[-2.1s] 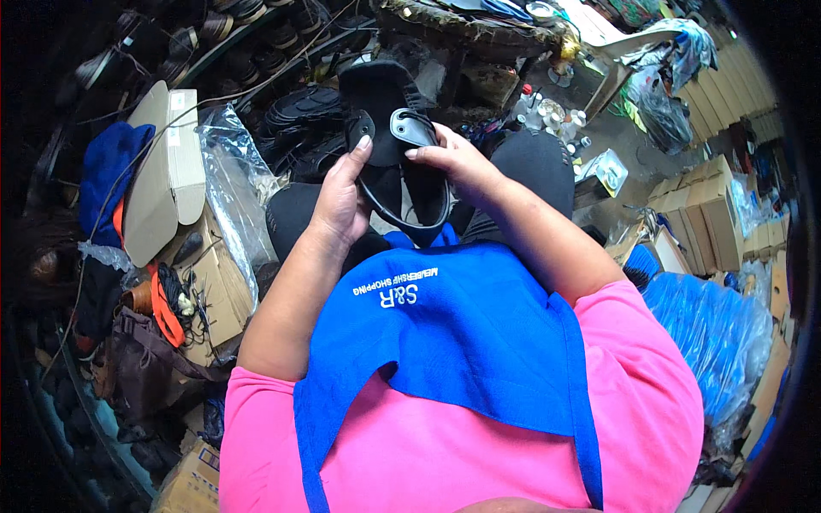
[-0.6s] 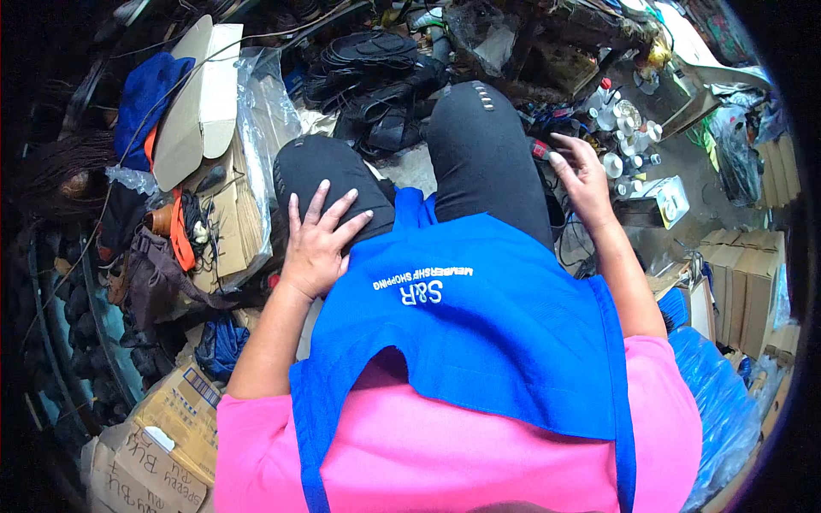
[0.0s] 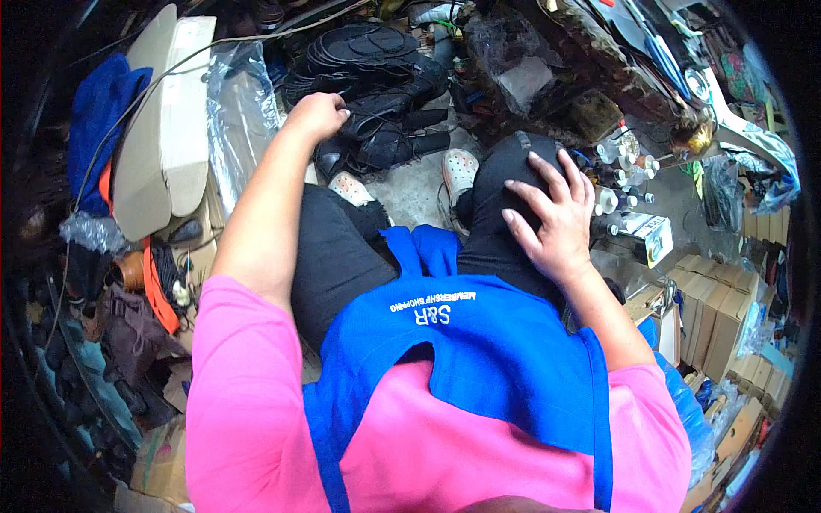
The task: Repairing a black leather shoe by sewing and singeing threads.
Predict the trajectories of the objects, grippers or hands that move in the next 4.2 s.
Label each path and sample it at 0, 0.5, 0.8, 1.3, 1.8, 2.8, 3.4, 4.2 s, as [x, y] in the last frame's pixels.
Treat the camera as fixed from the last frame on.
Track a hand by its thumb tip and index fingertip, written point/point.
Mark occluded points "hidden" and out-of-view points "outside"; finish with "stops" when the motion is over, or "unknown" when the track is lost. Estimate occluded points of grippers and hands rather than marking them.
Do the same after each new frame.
black leather loafer upper: [353, 141] [367, 141] [372, 128] [362, 254] [395, 245] [485, 202] [433, 191] [484, 181]
black sewing thread with needles: hidden hidden hidden [425, 215] [425, 225] [635, 208] [495, 189] hidden
left hand: [345, 116]/[340, 108] [360, 127]/[355, 124] [351, 132]/[352, 132] [270, 298]/[289, 262] [346, 290]/[327, 243] [435, 290]/[426, 215] [443, 216]/[418, 148] [501, 231]/[492, 182]

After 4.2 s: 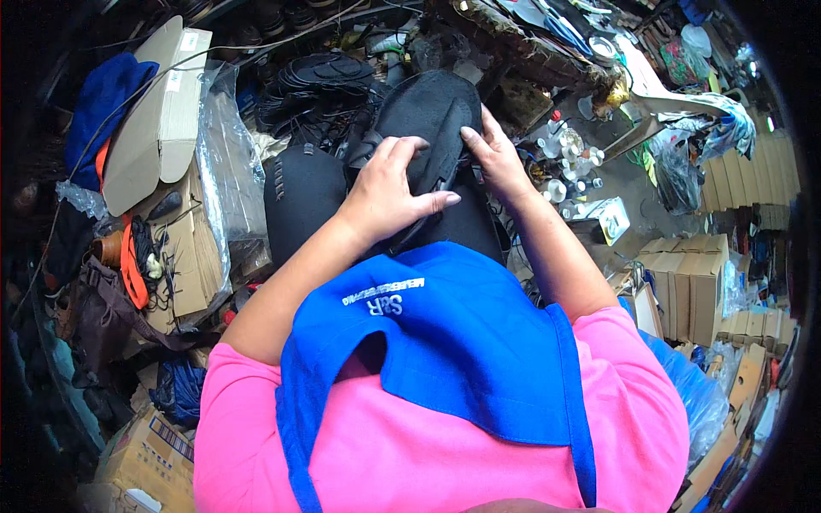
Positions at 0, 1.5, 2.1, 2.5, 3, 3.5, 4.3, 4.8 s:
black leather loafer upper: [421, 147] [403, 163] [403, 186] [398, 182] [400, 176] [402, 174] [411, 180] [410, 177]
black sewing thread with needles: hidden hidden hidden hidden hidden [366, 158] [390, 163] [416, 173]
left hand: [440, 186]/[426, 145] [370, 129]/[371, 118] [376, 134]/[380, 132] [384, 154]/[380, 147] [405, 228]/[410, 185] [311, 189]/[289, 190] [354, 157]/[339, 175] [412, 186]/[412, 176]
right hand: [463, 124]/[469, 97] [444, 139]/[455, 155] [445, 170]/[460, 178] [430, 172]/[455, 170] [411, 165]/[433, 157] [433, 135]/[450, 141] [455, 157]/[480, 168] [439, 160]/[468, 169]

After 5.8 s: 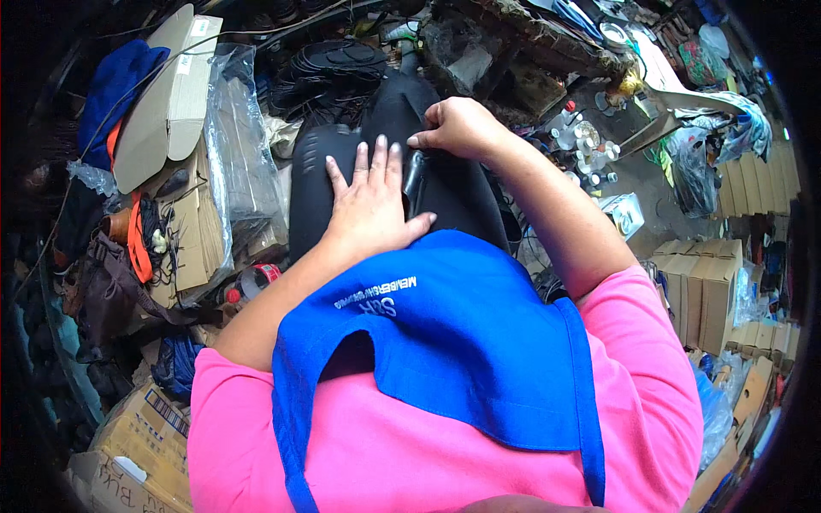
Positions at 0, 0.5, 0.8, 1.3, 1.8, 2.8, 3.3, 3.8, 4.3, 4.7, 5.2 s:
black sewing thread with needles: hidden hidden hidden [413, 211] [374, 152] [472, 162] [386, 150] [378, 151] [394, 152] [398, 153] [404, 153]
left hand: [419, 211]/[396, 144] [412, 209]/[415, 150] [412, 204]/[406, 154] [353, 231]/[327, 214] [78, 168]/[95, 180] unknown
right hand: [414, 146]/[435, 137] [425, 139]/[451, 136] [422, 141]/[420, 116] [432, 162]/[432, 142] [531, 158]/[537, 147] [723, 261]/[724, 268] [674, 172]/[673, 160] [481, 150]/[474, 141] [448, 158]/[439, 147] [443, 154]/[435, 146] [441, 155]/[433, 145]

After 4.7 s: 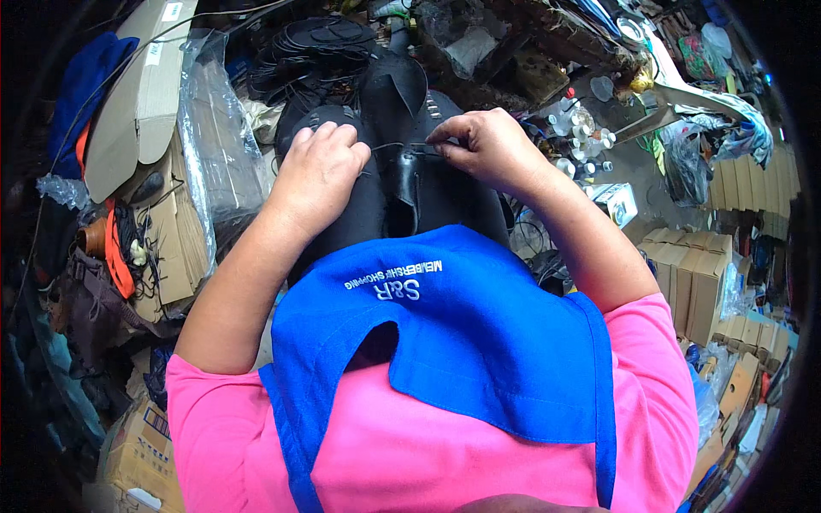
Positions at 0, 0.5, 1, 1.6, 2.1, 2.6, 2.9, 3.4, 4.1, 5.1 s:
left hand: [350, 169]/[355, 158] [388, 116]/[394, 101] [409, 132]/[423, 122] [418, 132]/[415, 124] [417, 133]/[415, 126] [418, 132]/[416, 125] [419, 132]/[416, 125] [420, 132]/[423, 125] [421, 132]/[424, 123] [422, 139]/[420, 131]

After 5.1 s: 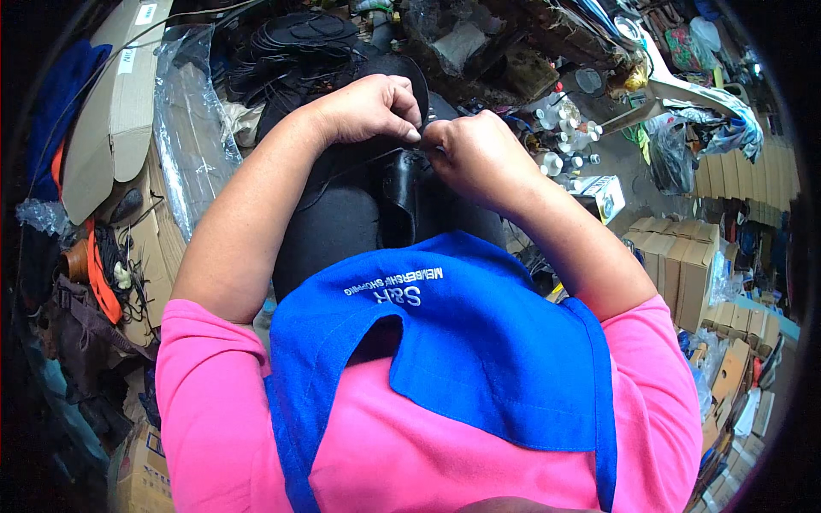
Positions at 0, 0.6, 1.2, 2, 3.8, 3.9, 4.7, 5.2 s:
black leather loafer upper: [400, 156] [401, 156] [402, 156] [398, 159] [369, 147] [376, 144] stops
black sewing thread with needles: [400, 150] [405, 148] [403, 149] [419, 165] [397, 157] stops
black-handled awl: [128, 205] [128, 205] [128, 205] [128, 205] [435, 59] [449, 126] [418, 147] [410, 146]
left hand: [412, 142]/[410, 134] [411, 138]/[410, 130] [402, 142]/[413, 132] [401, 149]/[398, 137] [363, 151]/[375, 132] [363, 151]/[376, 131] [363, 150]/[372, 132] [369, 149]/[379, 133]
right hand: [439, 157]/[439, 150] [446, 158]/[443, 148] [444, 159]/[438, 148] [449, 171]/[449, 158] [420, 80]/[397, 65] [445, 143]/[444, 130] [432, 162]/[416, 139] [422, 162]/[417, 141]

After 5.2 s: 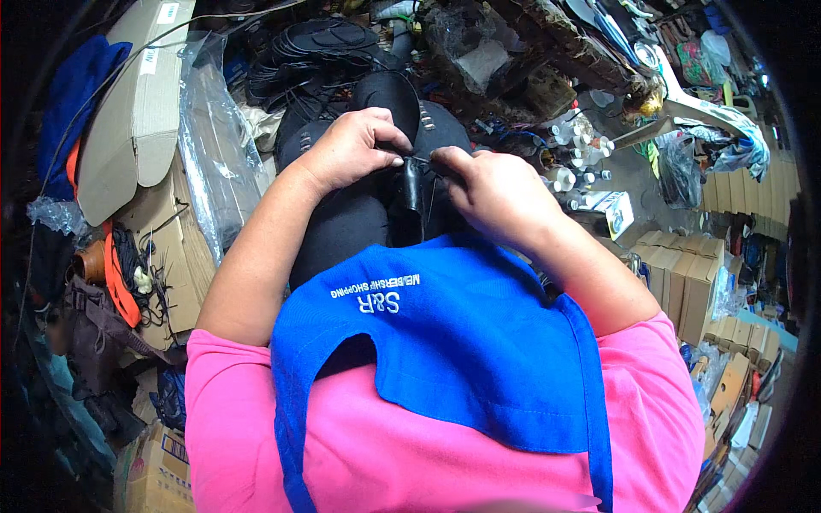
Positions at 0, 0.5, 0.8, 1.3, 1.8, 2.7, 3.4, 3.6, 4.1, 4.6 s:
black leather loafer upper: [405, 164] [399, 164] [393, 165] [399, 164] [395, 163] [420, 157] [381, 152] [364, 150] [401, 163] [401, 163]
black sewing thread with needles: [432, 190] hidden hidden hidden hidden hidden hidden hidden [391, 181] [458, 208]
black-handled awl: [440, 168] [437, 179] [421, 170] [425, 173] [418, 167] [463, 168] [153, 229] [141, 221] stops
left hand: [397, 166]/[408, 151] [388, 162]/[398, 152] [378, 161]/[390, 150] [389, 165]/[402, 151] [383, 161]/[394, 153] [416, 161]/[423, 147] [392, 137]/[400, 120] [370, 131]/[372, 113] [252, 178]/[248, 152] [392, 217]/[386, 179]
right hand: [451, 183]/[445, 162] [438, 166]/[428, 177] [427, 184]/[416, 153] [442, 188]/[434, 164] [423, 171]/[421, 159] [481, 179]/[474, 155] [176, 229]/[160, 196] [182, 211]/[170, 191] [456, 190]/[458, 168] [475, 226]/[479, 213]

